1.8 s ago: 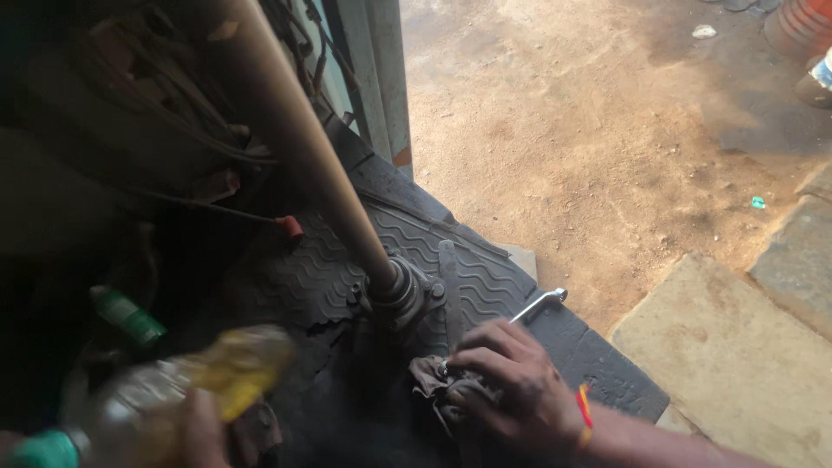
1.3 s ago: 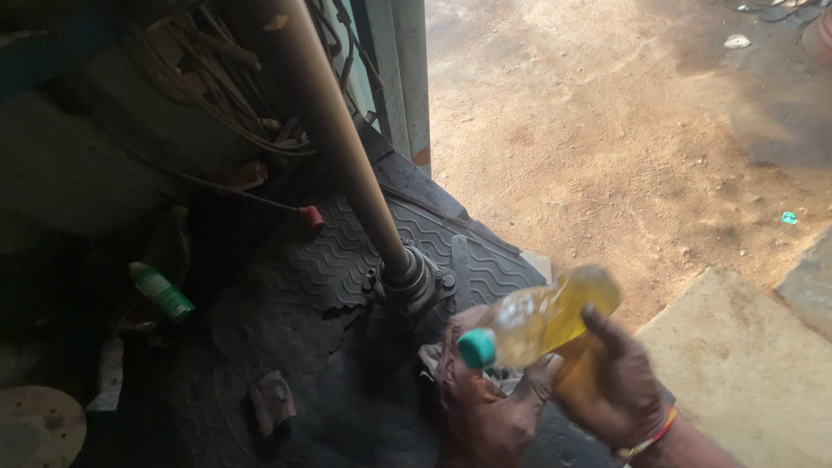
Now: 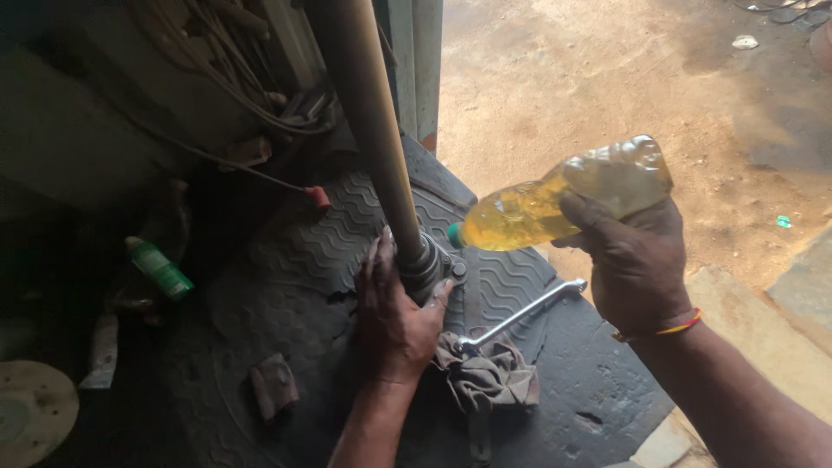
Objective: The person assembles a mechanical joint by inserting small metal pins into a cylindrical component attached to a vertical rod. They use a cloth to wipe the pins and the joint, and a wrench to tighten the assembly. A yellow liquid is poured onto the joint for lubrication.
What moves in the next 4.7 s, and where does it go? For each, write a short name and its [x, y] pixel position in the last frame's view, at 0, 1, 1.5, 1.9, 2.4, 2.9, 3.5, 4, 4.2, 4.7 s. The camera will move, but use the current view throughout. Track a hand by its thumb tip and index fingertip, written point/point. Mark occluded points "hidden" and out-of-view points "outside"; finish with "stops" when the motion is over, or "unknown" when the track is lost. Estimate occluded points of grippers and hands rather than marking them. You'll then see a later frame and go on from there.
clear plastic oil bottle with green cap: [566, 202] [560, 248] [544, 250] [572, 231] [686, 160] [612, 231] [589, 243] [587, 222] [556, 237] [564, 176]
left hand: [451, 286]/[388, 230] [433, 295]/[365, 256] [437, 298]/[385, 255] [427, 290]/[384, 255] [424, 213]/[396, 181] [445, 301]/[391, 242] [438, 292]/[372, 242] [421, 288]/[374, 242] [447, 298]/[362, 254] [404, 307]/[392, 249]
right hand: [570, 200]/[570, 174] [562, 251]/[568, 214] [547, 258]/[557, 217] [575, 232]/[587, 208] [724, 193]/[761, 162] [608, 239]/[626, 214] [587, 252]/[598, 221] [587, 224]/[588, 198] [555, 239]/[564, 204] [566, 178]/[577, 141]

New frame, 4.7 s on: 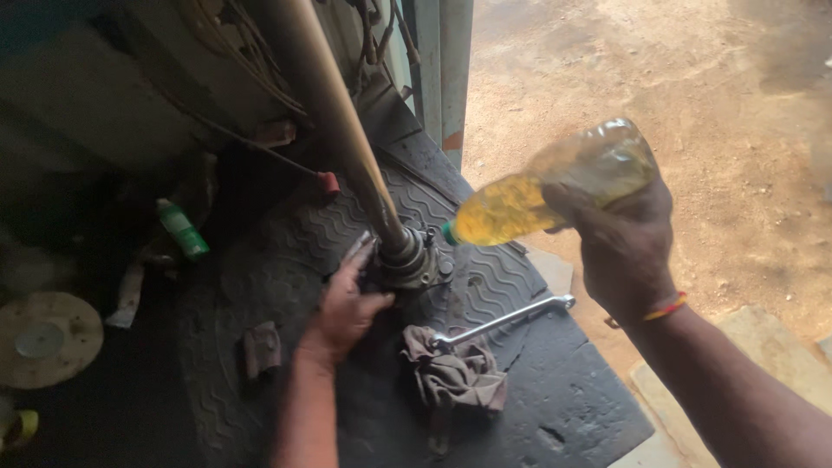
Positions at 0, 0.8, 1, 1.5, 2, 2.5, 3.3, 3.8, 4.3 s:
clear plastic oil bottle with green cap: [553, 189] [489, 127] [467, 118] outside [532, 130] [493, 324] [216, 153] [201, 154] [204, 160]
left hand: [392, 293]/[391, 236] [418, 258]/[408, 222] [423, 246]/[422, 225] [368, 44]/[354, 5] [418, 236]/[393, 214] [486, 387]/[444, 322] [195, 123]/[172, 127] [181, 118]/[151, 96] [382, 299]/[338, 235]
right hand: [554, 191]/[572, 155] [493, 120]/[495, 97] [474, 101]/[469, 78] outside [559, 112]/[538, 96] [524, 295]/[482, 297] [501, 409]/[502, 384] [498, 417]/[497, 397] [504, 365]/[494, 346]

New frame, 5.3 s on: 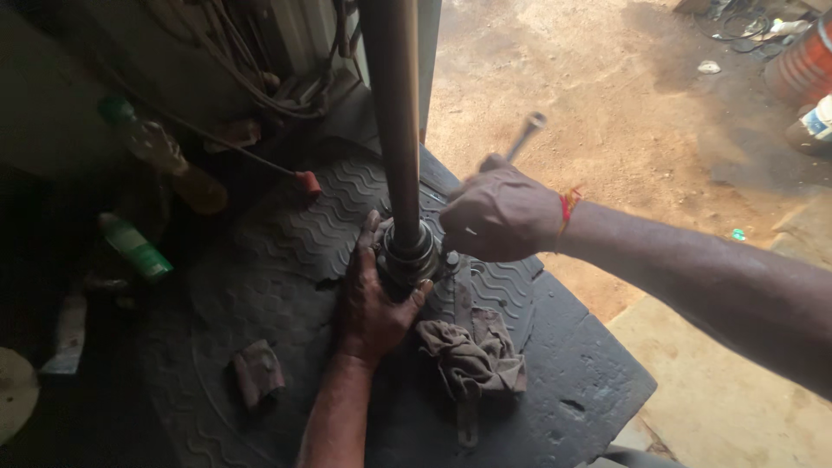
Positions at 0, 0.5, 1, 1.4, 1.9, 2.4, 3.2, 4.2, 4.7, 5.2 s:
silver ring wrench: [497, 172] [519, 286] [503, 212] [498, 237] [498, 229] [502, 241] [486, 197] [505, 234] [497, 237] [504, 235]
left hand: [429, 284]/[370, 214] [431, 281]/[371, 216] [435, 284]/[372, 220] [436, 287]/[369, 220] [441, 286]/[371, 223] [463, 303]/[384, 257] [437, 283]/[374, 220] stops
right hand: [450, 241]/[467, 243] [449, 236]/[461, 263] [451, 244]/[467, 236] [451, 252]/[462, 221] [454, 247]/[449, 243] [460, 252]/[482, 224] [449, 242]/[448, 239] [459, 209]/[471, 234] [446, 249]/[456, 243] [446, 251]/[466, 239]

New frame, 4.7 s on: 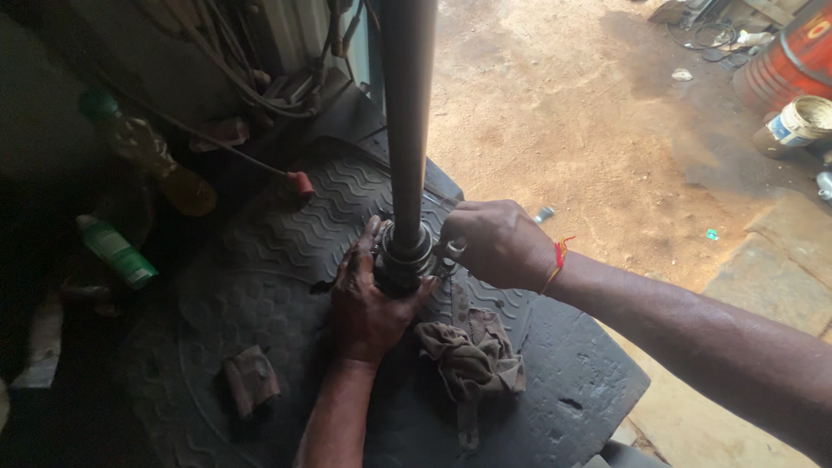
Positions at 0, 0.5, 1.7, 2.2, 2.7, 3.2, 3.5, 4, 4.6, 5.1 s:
silver ring wrench: [501, 231] [504, 230] [505, 231] [488, 247] [498, 227] [493, 207] [494, 207] [503, 217] [542, 207] [500, 207]
right hand: [443, 247]/[452, 241] [442, 249]/[462, 236] [454, 229]/[456, 223] [439, 247]/[441, 239] [448, 246]/[437, 241] [444, 243]/[443, 235] [450, 247]/[448, 236] [439, 265]/[449, 233] [497, 197]/[491, 199] [451, 215]/[462, 215]

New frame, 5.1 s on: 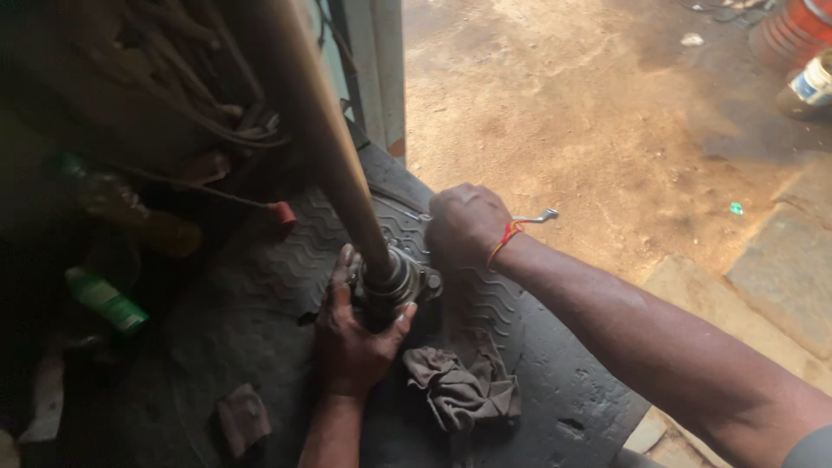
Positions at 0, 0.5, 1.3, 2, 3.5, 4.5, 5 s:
silver ring wrench: [489, 217] [568, 278] [504, 255] [489, 252] [483, 252] [488, 235] [481, 250]
right hand: [438, 230]/[450, 229] [523, 255]/[506, 247] [437, 274]/[437, 263] [431, 275]/[427, 265] [436, 281]/[427, 274] [434, 273]/[437, 258] [435, 273]/[429, 267]

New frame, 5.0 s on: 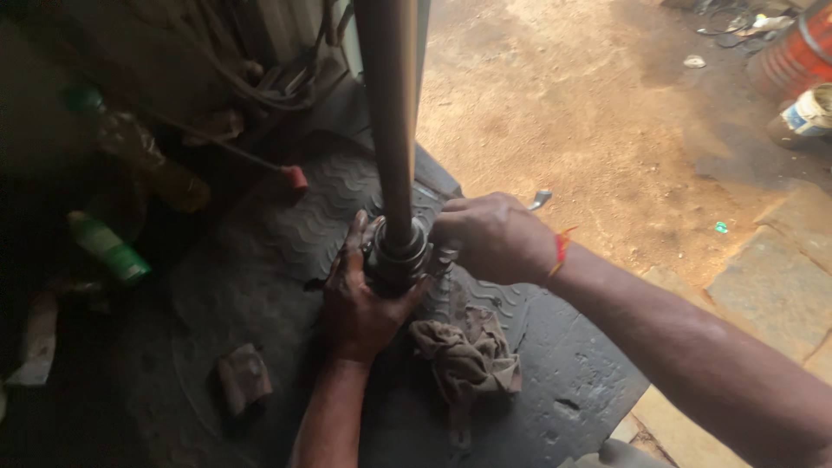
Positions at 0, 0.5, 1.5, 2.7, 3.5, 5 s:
silver ring wrench: [494, 226] [512, 232] [496, 238] [542, 235] [531, 267] [502, 244]
left hand: [430, 280]/[356, 217] [428, 280]/[358, 214] [428, 278]/[356, 212] [426, 279]/[360, 223] [429, 274]/[371, 228] [435, 281]/[380, 236]
right hand: [447, 245]/[442, 239] [439, 254]/[457, 232] [433, 227]/[451, 232] [480, 277]/[484, 269] [441, 233]/[456, 252] [448, 237]/[467, 249]

